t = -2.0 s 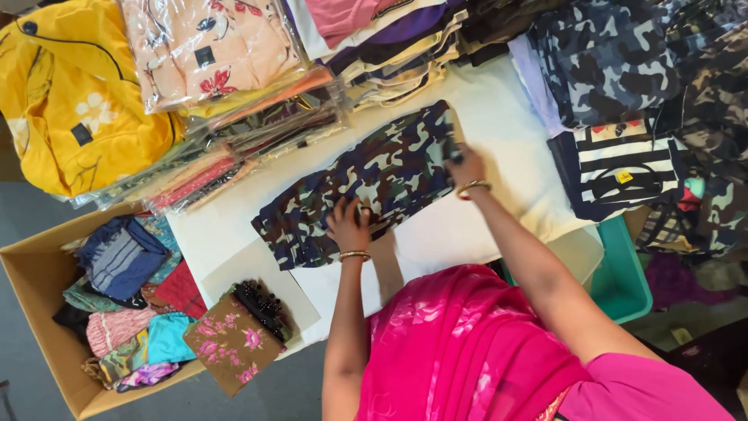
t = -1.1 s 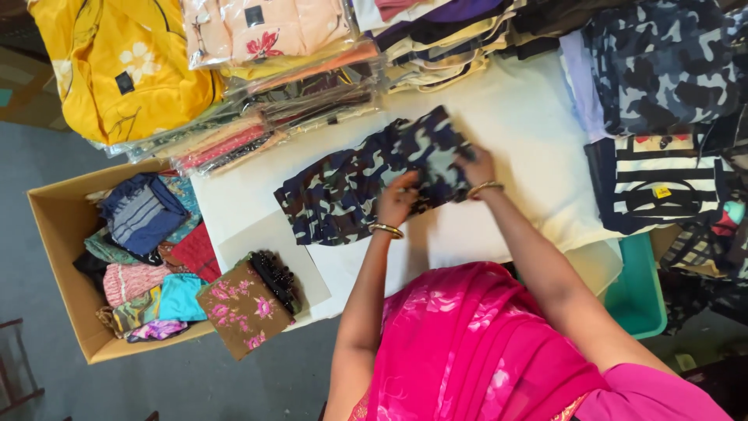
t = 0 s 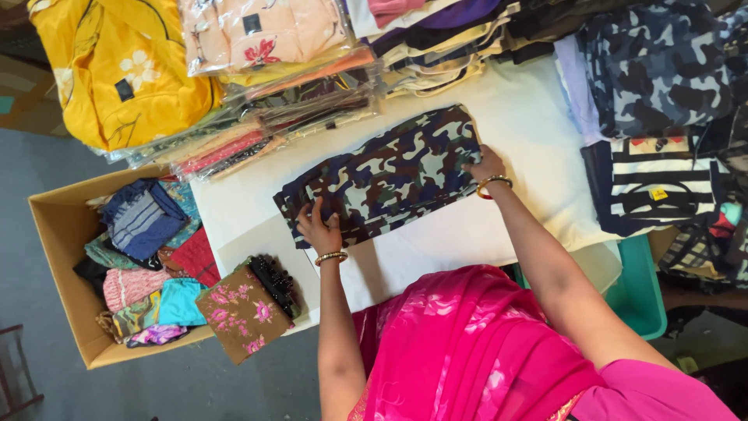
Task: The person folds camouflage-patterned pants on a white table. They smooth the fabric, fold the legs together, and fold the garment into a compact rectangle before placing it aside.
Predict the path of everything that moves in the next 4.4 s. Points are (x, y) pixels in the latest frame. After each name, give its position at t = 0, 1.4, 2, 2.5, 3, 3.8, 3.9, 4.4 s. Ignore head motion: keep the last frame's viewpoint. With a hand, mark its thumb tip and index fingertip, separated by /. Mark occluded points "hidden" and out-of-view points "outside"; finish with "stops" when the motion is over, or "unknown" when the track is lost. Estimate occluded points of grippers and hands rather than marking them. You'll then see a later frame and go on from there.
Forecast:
navy and green camouflage pants: (380, 175) (378, 180) (420, 172) (417, 169) (412, 162) (424, 176) (424, 175) (441, 181)
left hand: (333, 215)/(320, 199) (353, 204)/(339, 203) (380, 196)/(365, 189) (399, 174)/(382, 152) (398, 178)/(378, 156) (382, 187)/(373, 192) (388, 191)/(376, 196) (399, 193)/(390, 195)
right hand: (458, 166)/(475, 147) (416, 187)/(422, 175) (459, 182)/(472, 154) (424, 172)/(423, 144) (425, 174)/(424, 148) (448, 171)/(457, 160) (448, 172)/(454, 163) (466, 178)/(467, 170)

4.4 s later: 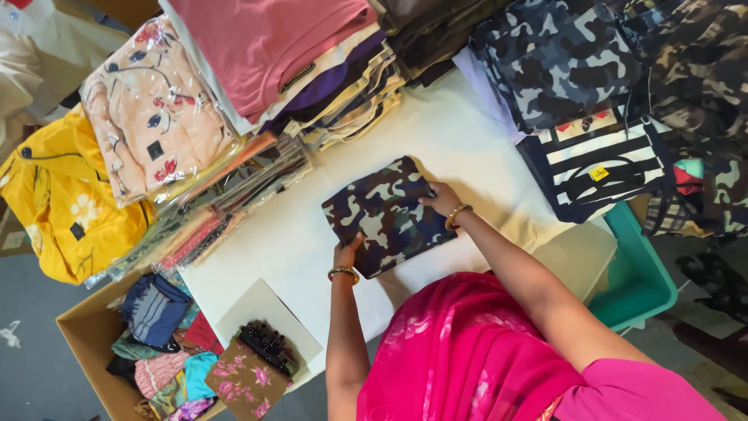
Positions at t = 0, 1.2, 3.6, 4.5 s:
navy and green camouflage pants: (388, 215) (598, 30) (521, 93) (521, 93)
brown camouflage pants: (704, 82) (704, 82) hidden (369, 265)
left hand: (360, 232)/(357, 233) (516, 74)/(520, 31) (363, 295)/(353, 278) (316, 296)/(332, 283)
right hand: (419, 201)/(419, 191) (558, 122)/(582, 112) unknown

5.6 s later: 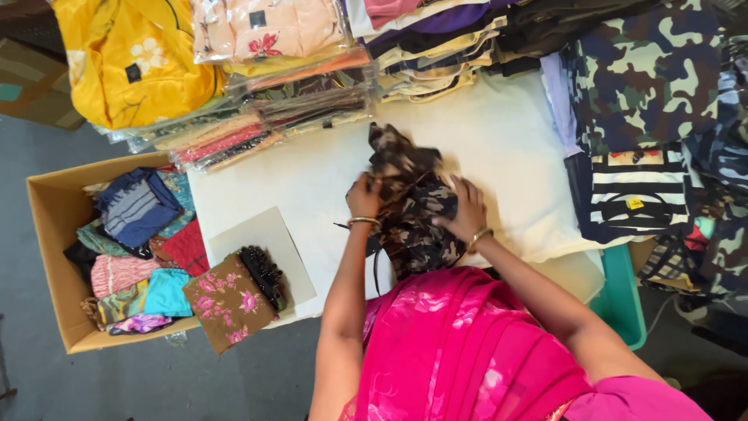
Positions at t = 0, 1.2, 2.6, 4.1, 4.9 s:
brown camouflage pants: (411, 205) (421, 161) (415, 151) (404, 173) (395, 173)
left hand: (379, 180)/(371, 172) (236, 189)/(227, 186) (361, 206)/(338, 177) (273, 187)/(259, 171) (434, 250)/(454, 232)
right hand: (432, 222)/(446, 175) (584, 88)/(585, 70) (539, 172)/(535, 162) (533, 122)/(548, 96) (508, 196)/(507, 171)

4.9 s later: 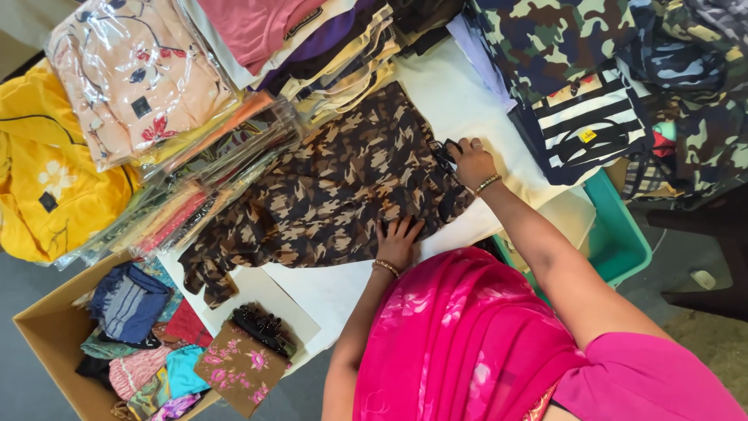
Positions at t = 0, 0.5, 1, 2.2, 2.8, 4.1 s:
left hand: (409, 245)/(422, 221) (406, 241)/(420, 221) (401, 250)/(404, 226) (326, 265)/(321, 263) (359, 248)/(358, 233) (372, 264)/(365, 243)
right hand: (460, 167)/(450, 145) (433, 157)/(440, 129) (445, 173)/(452, 151) (496, 185)/(480, 178) (438, 138)/(431, 127) (496, 179)/(497, 167)

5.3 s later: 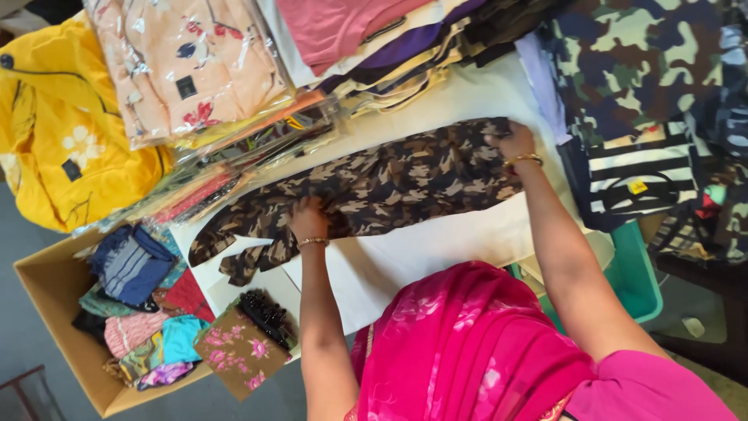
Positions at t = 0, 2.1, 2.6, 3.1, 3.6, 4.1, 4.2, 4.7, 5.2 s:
brown camouflage pants: (374, 187) (522, 157) (488, 169) (418, 173) (396, 172) (399, 179) stops
left hand: (317, 209)/(318, 196) (296, 224)/(292, 222) (263, 261)/(262, 256) (214, 249)/(196, 240) (264, 256)/(258, 260) (229, 256)/(223, 260) (236, 254)/(229, 257) (362, 213)/(342, 188) (351, 225)/(331, 199)

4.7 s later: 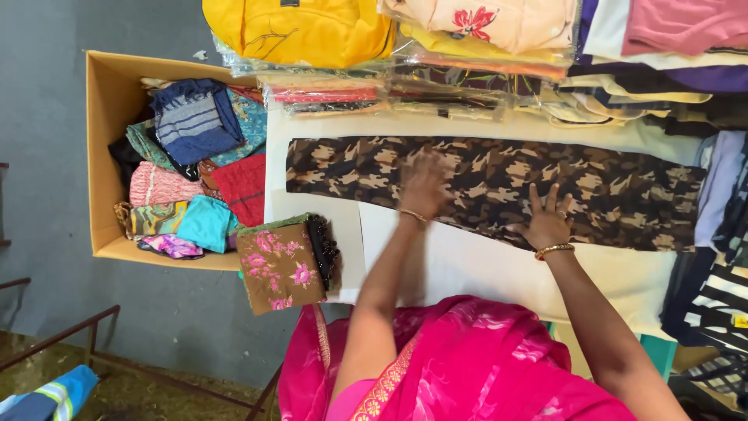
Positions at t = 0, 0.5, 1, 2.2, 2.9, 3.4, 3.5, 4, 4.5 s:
brown camouflage pants: (491, 187) (491, 187) (491, 188) (492, 186) (492, 186) (492, 186) (492, 186) (492, 186) (509, 184)
left hand: (449, 194)/(447, 161) (432, 200)/(430, 165) (308, 161)/(275, 154) (335, 146)/(305, 127) (400, 169)/(379, 141) (512, 230)/(518, 199) (518, 241)/(528, 213) (439, 197)/(437, 185) (306, 160)/(299, 165)
right hand: (507, 228)/(533, 184) (509, 230)/(535, 185) (509, 228)/(536, 183) (508, 231)/(536, 186) (622, 199)/(656, 180) (631, 189)/(653, 166) (632, 187)/(654, 163) (617, 195)/(643, 167) (564, 235)/(578, 212)

